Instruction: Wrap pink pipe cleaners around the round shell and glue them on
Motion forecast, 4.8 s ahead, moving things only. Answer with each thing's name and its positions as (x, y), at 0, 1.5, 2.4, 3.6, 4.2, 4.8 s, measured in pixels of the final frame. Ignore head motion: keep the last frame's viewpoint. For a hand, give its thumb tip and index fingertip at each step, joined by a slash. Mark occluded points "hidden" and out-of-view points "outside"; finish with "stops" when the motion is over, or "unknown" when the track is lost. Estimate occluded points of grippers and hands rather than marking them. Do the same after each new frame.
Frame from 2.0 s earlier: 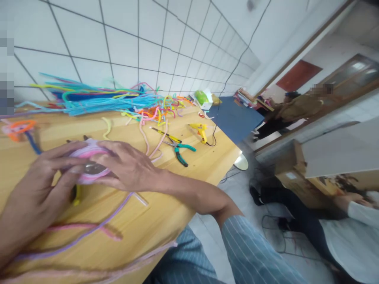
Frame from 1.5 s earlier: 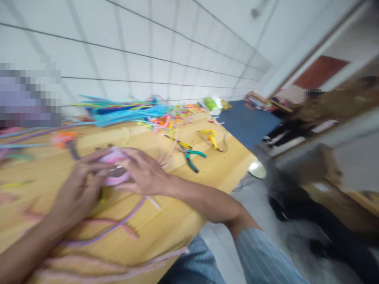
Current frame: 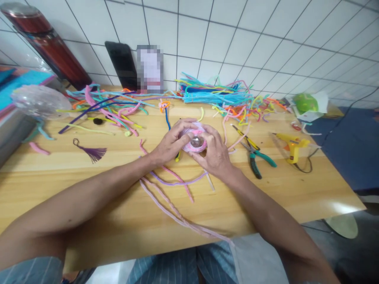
left hand: (193, 136)/(198, 129) (197, 137)/(196, 126) (194, 136)/(194, 124) (191, 133)/(192, 122) (195, 134)/(187, 123) (194, 133)/(191, 119)
right hand: (190, 151)/(196, 134) (192, 153)/(200, 136) (199, 149)/(196, 136) (202, 147)/(199, 134) (206, 145)/(202, 134) (206, 145)/(201, 134)

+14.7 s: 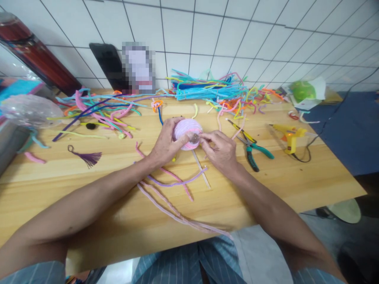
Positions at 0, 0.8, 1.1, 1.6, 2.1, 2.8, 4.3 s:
left hand: (191, 134)/(185, 121) (189, 136)/(185, 120) (185, 133)/(185, 121) (190, 137)/(185, 120) (190, 138)/(185, 120) (191, 142)/(187, 121) (191, 143)/(186, 123)
right hand: (203, 138)/(198, 138) (203, 140)/(194, 135) (203, 140)/(194, 136) (202, 140)/(194, 136) (203, 141)/(195, 135) (200, 145)/(196, 143) (278, 138)/(285, 142)

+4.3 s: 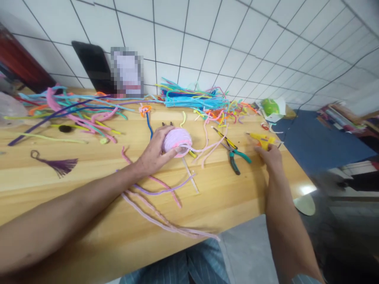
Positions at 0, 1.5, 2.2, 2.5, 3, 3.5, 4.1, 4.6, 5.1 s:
yellow hot glue gun: (264, 141) (212, 152) stops
right hand: (254, 145)/(260, 149) (207, 157)/(207, 156) stops

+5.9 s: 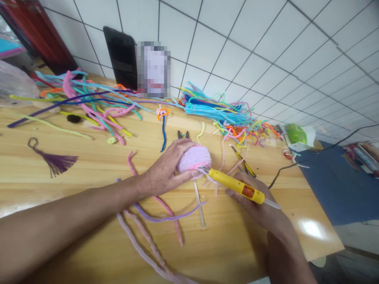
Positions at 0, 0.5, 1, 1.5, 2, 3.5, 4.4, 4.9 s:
yellow hot glue gun: (237, 185) (237, 186) (237, 186) (237, 186) (237, 186) (238, 186) (239, 185) (296, 165)
right hand: (227, 189)/(230, 192) (228, 188)/(230, 192) (228, 188)/(229, 192) (228, 189)/(230, 192) (228, 189)/(230, 193) (229, 189)/(230, 192) (228, 190)/(231, 193) (283, 169)/(283, 173)

